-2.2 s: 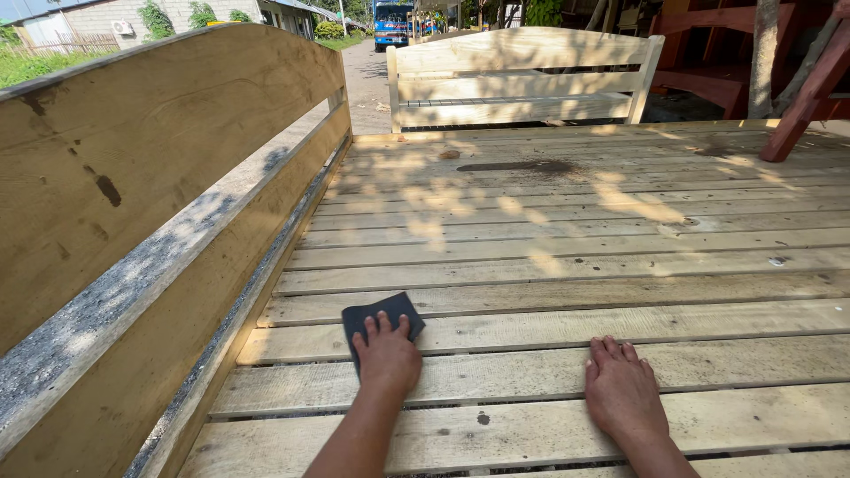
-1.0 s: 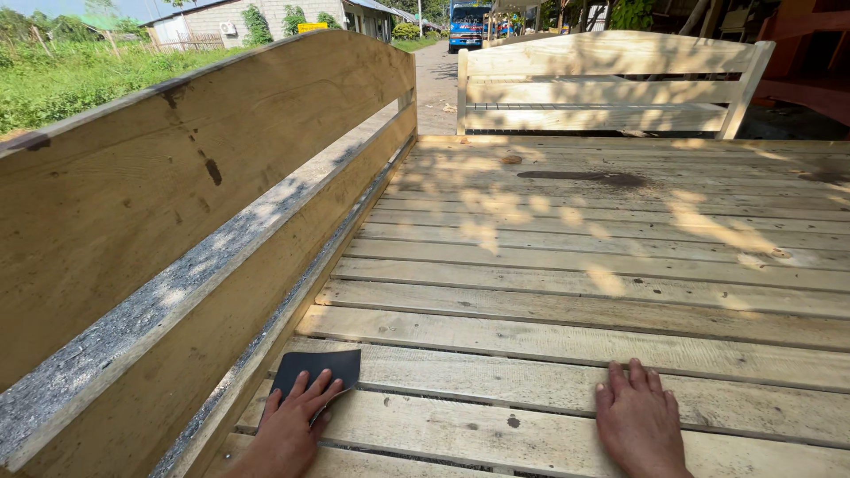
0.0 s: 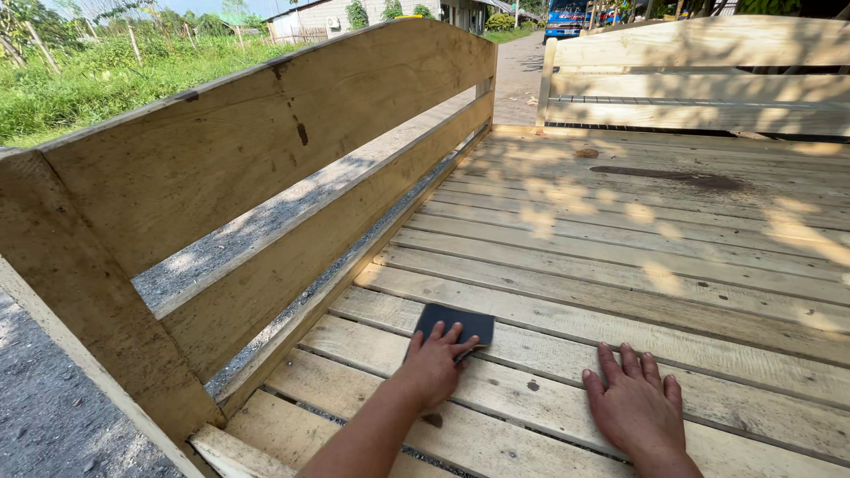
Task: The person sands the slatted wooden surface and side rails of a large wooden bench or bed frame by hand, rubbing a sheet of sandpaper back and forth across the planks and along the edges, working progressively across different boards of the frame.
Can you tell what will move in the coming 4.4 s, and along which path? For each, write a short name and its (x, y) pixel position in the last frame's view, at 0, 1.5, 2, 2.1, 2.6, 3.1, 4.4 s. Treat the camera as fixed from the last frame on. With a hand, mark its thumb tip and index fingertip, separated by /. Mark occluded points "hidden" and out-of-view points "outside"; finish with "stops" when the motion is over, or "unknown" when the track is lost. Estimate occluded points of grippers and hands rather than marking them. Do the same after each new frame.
dark folded sandpaper sheet: (453, 331) (413, 369) (462, 378) (385, 347) (376, 351) (369, 361) (450, 420)
left hand: (463, 363)/(475, 338) (416, 402)/(436, 377) (469, 417)/(487, 390) (406, 385)/(416, 351) (392, 384)/(404, 352) (389, 393)/(400, 370) (450, 465)/(450, 454)
right hand: (590, 373)/(607, 344) (579, 458)/(610, 419) outside outside outside outside (524, 408)/(524, 434)

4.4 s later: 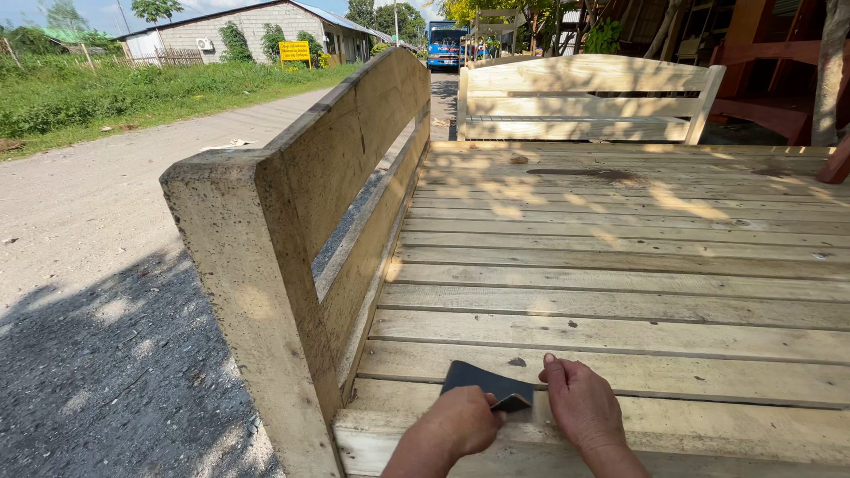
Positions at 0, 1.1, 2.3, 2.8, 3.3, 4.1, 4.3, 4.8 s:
dark folded sandpaper sheet: (486, 386) (513, 393) (488, 372) (540, 380) (496, 387) (434, 380) (437, 387) (454, 392)
left hand: (498, 421)/(490, 417) (526, 429)/(522, 417) (499, 404)/(500, 396) (402, 355)/(404, 348) (391, 332)/(399, 322) (385, 332)/(394, 311) (383, 333)/(395, 313) (391, 337)/(400, 319)
right hand: (550, 356)/(547, 383) (563, 347)/(552, 369) (532, 402)/(504, 328) (563, 408)/(555, 395) (499, 414)/(481, 394) (409, 416)/(399, 397) (428, 416)/(420, 407) (467, 415)/(453, 406)

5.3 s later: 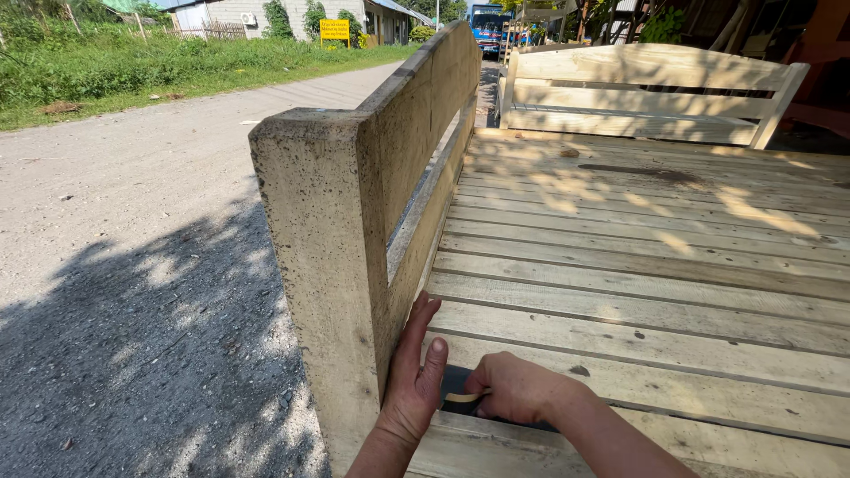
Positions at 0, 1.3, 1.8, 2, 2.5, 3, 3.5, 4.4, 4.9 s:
dark folded sandpaper sheet: (462, 390) (566, 411) (687, 400) (486, 406) (709, 449) (667, 445) (737, 460) (561, 425) (552, 428)
left hand: (441, 336)/(436, 299) (431, 337)/(433, 309) (443, 340)/(442, 331) (436, 334)/(437, 327) (443, 337)/(437, 334) (439, 328)/(443, 331) (431, 321)/(441, 327) (486, 335)/(470, 339) (475, 325)/(469, 337)
right hand: (485, 417)/(483, 406) (606, 437)/(584, 430) (689, 432)/(685, 418) (484, 457)/(467, 419) (649, 456)/(653, 414) (617, 450)/(613, 406) (688, 451)/(688, 415) (530, 456)/(520, 418) (524, 457)/(516, 419)

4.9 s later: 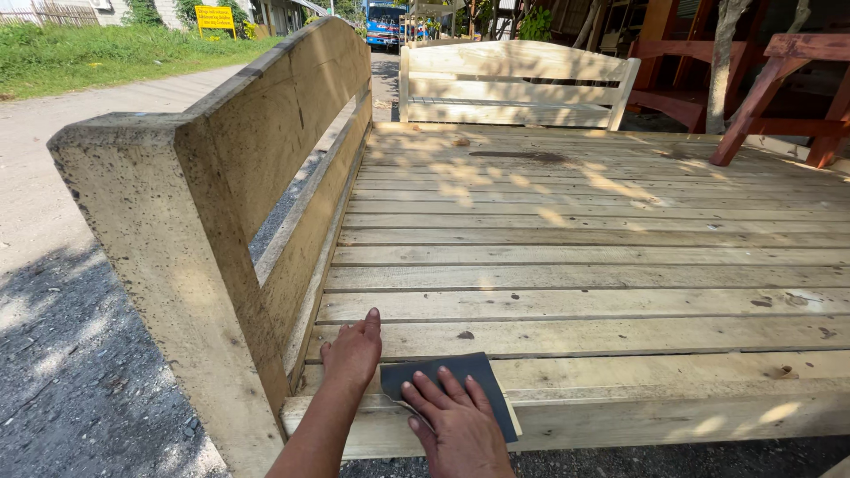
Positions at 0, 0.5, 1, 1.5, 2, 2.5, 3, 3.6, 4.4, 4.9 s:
dark folded sandpaper sheet: (449, 392) (449, 386) (496, 386) (556, 388) (603, 386) (587, 379) (601, 378) (601, 380) (599, 382) (524, 384)
left hand: (374, 312)/(373, 324) (375, 304)/(382, 325) (378, 303)/(380, 323) (387, 302)/(383, 322) (400, 316)/(392, 329) (407, 337)/(399, 323) (444, 347)/(407, 317) (447, 349)/(407, 315) (438, 351)/(408, 317) (430, 348)/(407, 318)
right hand: (425, 423)/(418, 391) (421, 414)/(415, 384) (459, 407)/(454, 373) (516, 396)/(506, 360) (553, 381)/(556, 355) (549, 383)/(555, 358) (559, 382)/(555, 353) (562, 382)/(559, 360) (567, 393)/(564, 365) (501, 403)/(495, 374)

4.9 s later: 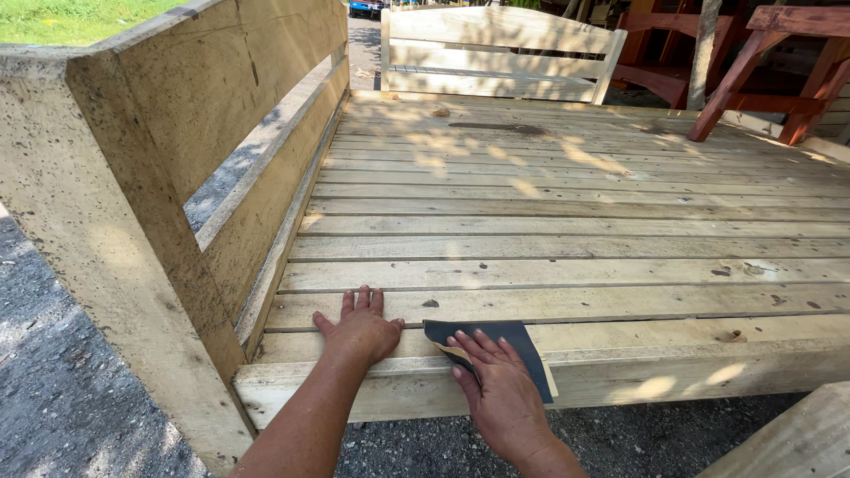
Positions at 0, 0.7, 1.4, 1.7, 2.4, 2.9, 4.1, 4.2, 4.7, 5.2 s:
dark folded sandpaper sheet: (490, 353) (606, 356) (567, 353) (396, 351) (424, 348) (407, 351) (606, 349) (633, 352) (569, 355) (443, 366)
left hand: (399, 319)/(377, 290) (393, 318)/(375, 291) (336, 287)/(334, 299) (320, 268)/(339, 284) (301, 262)/(337, 276) (299, 265)/(334, 281) (421, 295)/(414, 294) (420, 293)/(415, 293) (352, 300)/(345, 301) (321, 280)/(338, 303)
right hand: (467, 371)/(463, 344) (568, 357)/(566, 327) (529, 364)/(516, 334) (370, 392)/(360, 366) (400, 390)/(381, 363) (381, 388)/(368, 361) (572, 360)/(570, 331) (600, 352)/(602, 324) (534, 382)/(531, 346) (446, 426)/(407, 383)

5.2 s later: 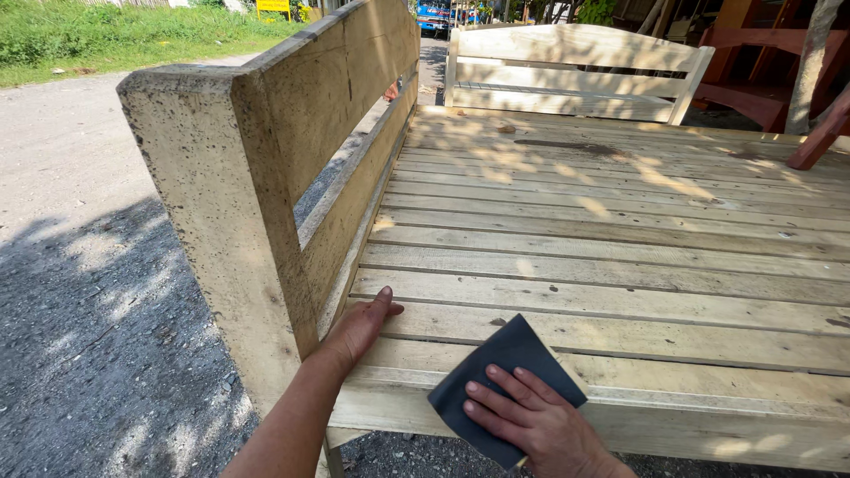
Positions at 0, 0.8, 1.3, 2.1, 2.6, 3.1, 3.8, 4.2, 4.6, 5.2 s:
dark folded sandpaper sheet: (506, 389) (449, 387) (470, 386) (438, 383) (489, 376) (543, 377) (673, 346) (530, 273) (513, 313) (376, 309)
left hand: (388, 288)/(401, 312) (384, 276)/(405, 298) (387, 275)/(409, 295) (368, 252)/(384, 264) (364, 257)/(375, 265) (459, 294)/(455, 303) (657, 385)/(658, 255) (530, 301)/(533, 286) (548, 341)/(534, 308) (416, 314)/(397, 294)
right hand: (506, 453)/(468, 402) (441, 446)/(413, 404) (461, 447)/(427, 402) (410, 455)/(391, 387) (455, 403)/(443, 365) (506, 395)/(503, 361) (662, 336)/(666, 361) (672, 327)/(682, 298) (659, 343)/(671, 332) (612, 336)/(623, 318)

